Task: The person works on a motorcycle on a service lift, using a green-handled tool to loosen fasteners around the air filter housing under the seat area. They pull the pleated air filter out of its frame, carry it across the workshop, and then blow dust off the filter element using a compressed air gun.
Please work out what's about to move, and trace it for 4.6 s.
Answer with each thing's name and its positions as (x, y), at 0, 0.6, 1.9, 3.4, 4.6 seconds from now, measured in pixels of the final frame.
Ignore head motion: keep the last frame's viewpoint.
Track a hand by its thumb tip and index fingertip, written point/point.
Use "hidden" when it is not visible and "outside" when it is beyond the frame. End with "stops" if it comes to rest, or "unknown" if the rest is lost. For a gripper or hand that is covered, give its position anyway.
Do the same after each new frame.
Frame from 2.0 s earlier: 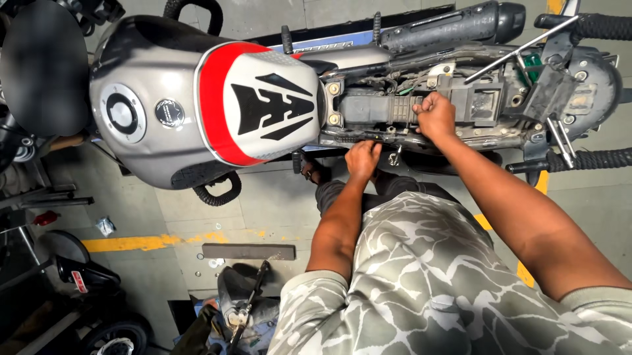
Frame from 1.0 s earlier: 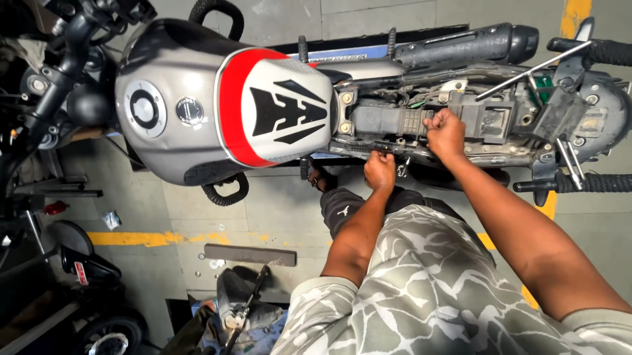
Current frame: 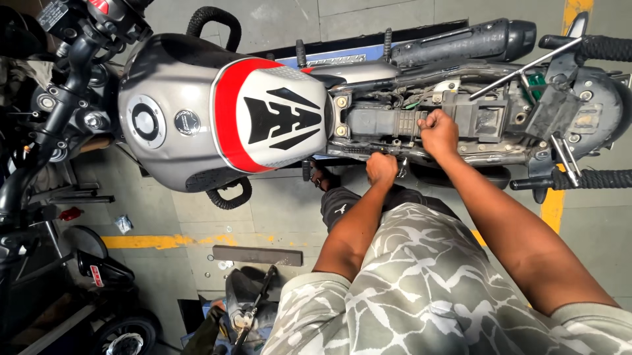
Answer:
dusty gray air box cover with duct: (390, 122) (390, 123) (391, 122) (384, 117) (417, 92)
left hand: (390, 155)/(385, 160) (388, 153)/(386, 160) (386, 157)/(383, 154) (387, 155)/(383, 150) (351, 174)/(351, 171)
right hand: (419, 120)/(429, 127) (419, 121)/(430, 127) (424, 122)/(431, 129) (411, 115)/(424, 111) (476, 101)/(491, 106)

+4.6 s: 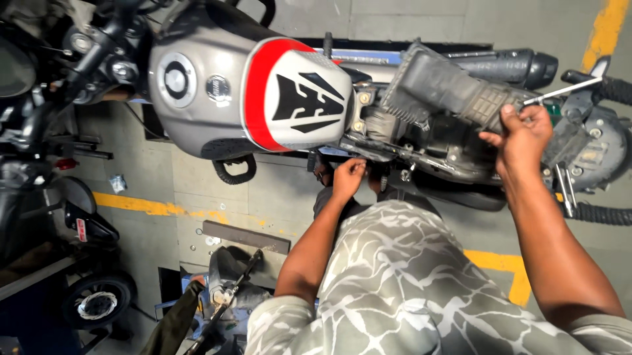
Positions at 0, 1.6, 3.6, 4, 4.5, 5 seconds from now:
dusty gray air box cover with duct: (449, 89) (104, 245) hidden hidden hidden hidden
left hand: (364, 165)/(364, 162) (98, 275)/(103, 267) (137, 89)/(141, 74) (129, 111)/(133, 108) (195, 249)/(192, 241) (250, 253)/(229, 230)
right hand: (507, 105)/(521, 113) (141, 219)/(144, 214) (225, 234)/(226, 233) (210, 238)/(212, 235) (277, 295)/(277, 291) (373, 224)/(374, 214)

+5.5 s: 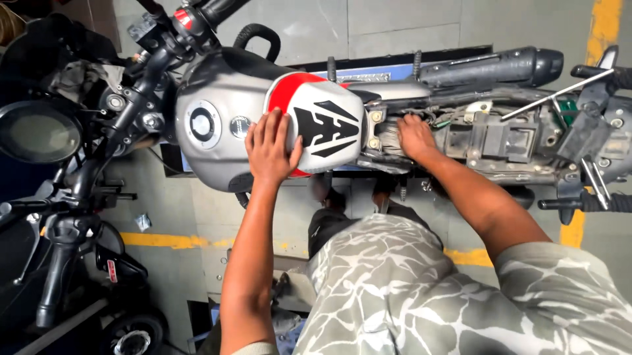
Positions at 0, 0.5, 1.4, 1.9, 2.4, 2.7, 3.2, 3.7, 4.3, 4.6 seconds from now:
pleated air filter: (392, 136) (392, 135) (393, 139) (394, 142) (397, 139) (407, 114) (428, 133) (457, 150) (398, 223) (369, 232)
left hand: (298, 136)/(285, 113) (300, 132)/(287, 108) (299, 137)/(285, 113) (299, 142)/(285, 119) (299, 136)/(285, 113) (298, 142)/(285, 119) (346, 141)/(342, 126) (393, 190)/(387, 161) (378, 237)/(363, 228) (344, 254)/(334, 238)
right hand: (399, 128)/(398, 119) (397, 127)/(401, 122) (400, 134)/(401, 121) (401, 153)/(408, 147) (405, 145)/(412, 140) (422, 99)/(430, 99) (469, 135)/(459, 125) (481, 168)/(501, 150) (406, 238)/(434, 247) (388, 243)/(404, 243)

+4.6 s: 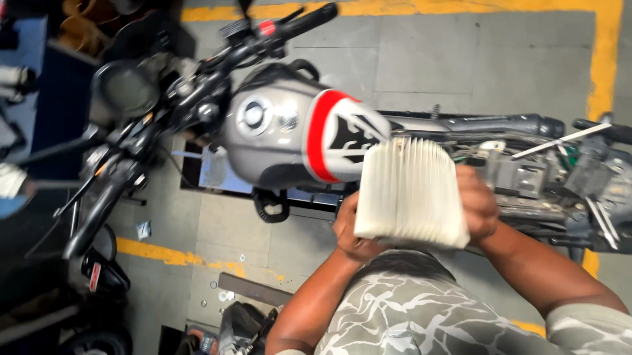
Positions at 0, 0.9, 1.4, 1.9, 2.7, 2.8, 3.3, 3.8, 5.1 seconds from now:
pleated air filter: (411, 194) (196, 320) (46, 306) outside outside outside outside outside outside
compressed air gun: hidden hidden hidden hidden hidden hidden (15, 157) (24, 161) outside
left hand: (386, 213)/(378, 198) (167, 354)/(190, 317) (13, 334)/(51, 293) outside outside outside outside outside outside
right hand: (427, 207)/(445, 200) (210, 294)/(210, 291) (91, 270)/(97, 270) (18, 201)/(21, 207) outside/(6, 170) outside outside/(1, 151) (4, 156)/(10, 159) outside

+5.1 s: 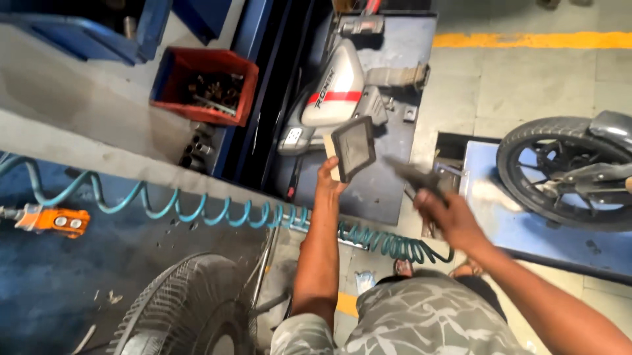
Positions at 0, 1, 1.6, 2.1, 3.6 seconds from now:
pleated air filter: (352, 149) (355, 120) (388, 131) outside outside
compressed air gun: (420, 182) (471, 170) (433, 234) outside hidden
teal coiled air hose: (267, 215) (255, 196) (227, 146) (227, 146) hidden
left hand: (331, 156)/(348, 139) (330, 136)/(352, 108) (345, 146)/(378, 121) (429, 249)/(449, 126) (543, 333)/outside
right hand: (420, 195)/(418, 211) (452, 186)/(441, 188) (418, 126)/(413, 124) outside outside

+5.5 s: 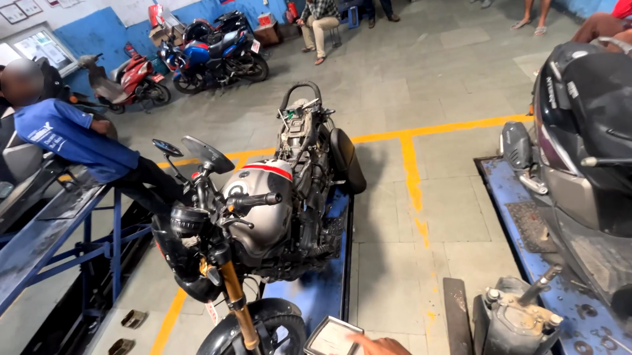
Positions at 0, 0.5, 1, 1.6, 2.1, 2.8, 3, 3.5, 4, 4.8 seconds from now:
pleated air filter: (334, 339) (337, 340) (344, 347) (350, 318) (360, 349) (357, 338) (355, 339) (353, 339) (351, 328) (339, 288)
right hand: (366, 352)/(350, 333) outside/(352, 336) outside/(357, 346) (373, 344)/(377, 306) (383, 332)/(382, 330) (384, 330)/(380, 331) (382, 331)/(379, 332) (377, 334)/(376, 332) (369, 336)/(369, 339) (350, 298)/(355, 298)

